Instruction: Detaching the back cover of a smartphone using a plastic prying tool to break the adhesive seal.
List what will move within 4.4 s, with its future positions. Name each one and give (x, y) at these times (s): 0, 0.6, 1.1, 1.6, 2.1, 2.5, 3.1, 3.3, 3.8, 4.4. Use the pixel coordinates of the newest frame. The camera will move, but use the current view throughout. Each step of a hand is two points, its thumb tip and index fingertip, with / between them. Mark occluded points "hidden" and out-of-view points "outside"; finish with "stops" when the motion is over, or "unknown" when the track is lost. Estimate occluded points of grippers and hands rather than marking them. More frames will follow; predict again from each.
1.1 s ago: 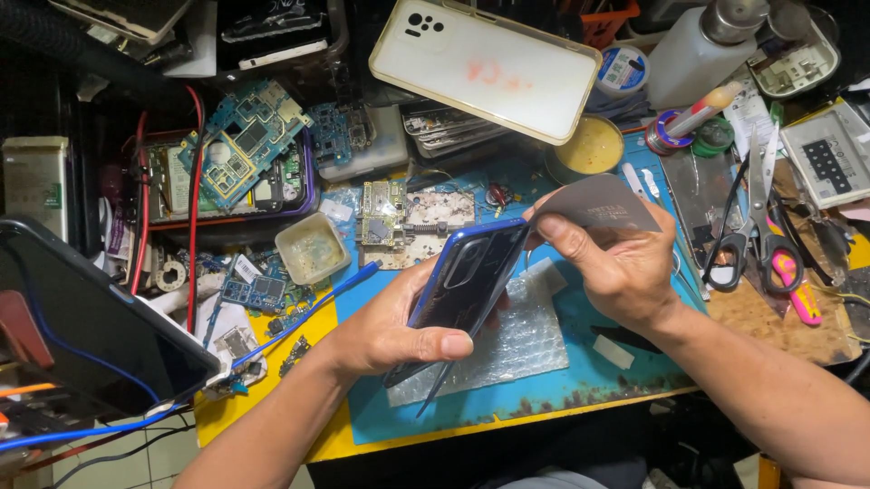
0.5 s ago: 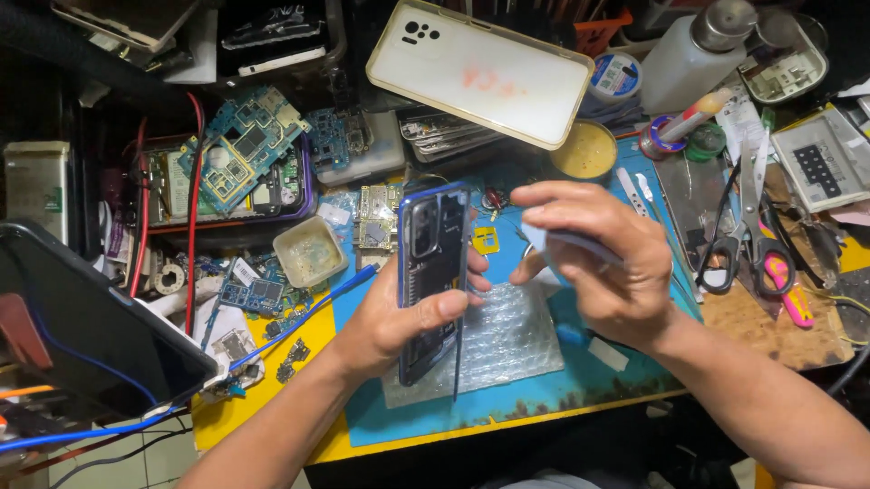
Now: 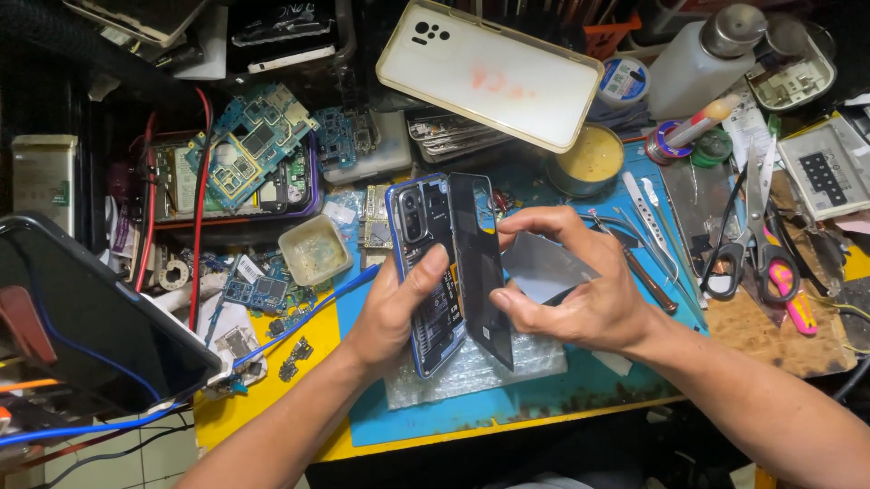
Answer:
blue smartphone body: (427, 276) (422, 276) (434, 281) (463, 290) (471, 294) (465, 292) (460, 287) (462, 284) (461, 280) (445, 273)
dark phone back cover: (481, 269) (453, 276) (496, 255) (523, 263) (531, 268) (536, 254) (529, 254) (532, 264) (536, 273) (522, 236)
gray plastic prying card: (546, 268) (613, 300) (549, 228) (557, 187) (551, 194) (546, 225) (569, 218) (556, 197) (544, 183) (519, 283)
left hand: (443, 255)/(475, 232) (433, 243)/(470, 236) (434, 254)/(460, 226) (449, 289)/(481, 234) (474, 309)/(500, 254) (490, 298)/(514, 265) (491, 304)/(508, 269) (487, 310)/(505, 281) (472, 308)/(487, 278) (459, 306)/(477, 273)
right hand: (497, 297)/(509, 226) (574, 270)/(549, 249) (528, 244)/(523, 241) (528, 204)/(535, 227) (521, 214)/(534, 227) (509, 232)/(536, 252) (515, 225)/(532, 261) (508, 203)/(519, 237) (498, 202)/(518, 237) (494, 290)/(531, 315)

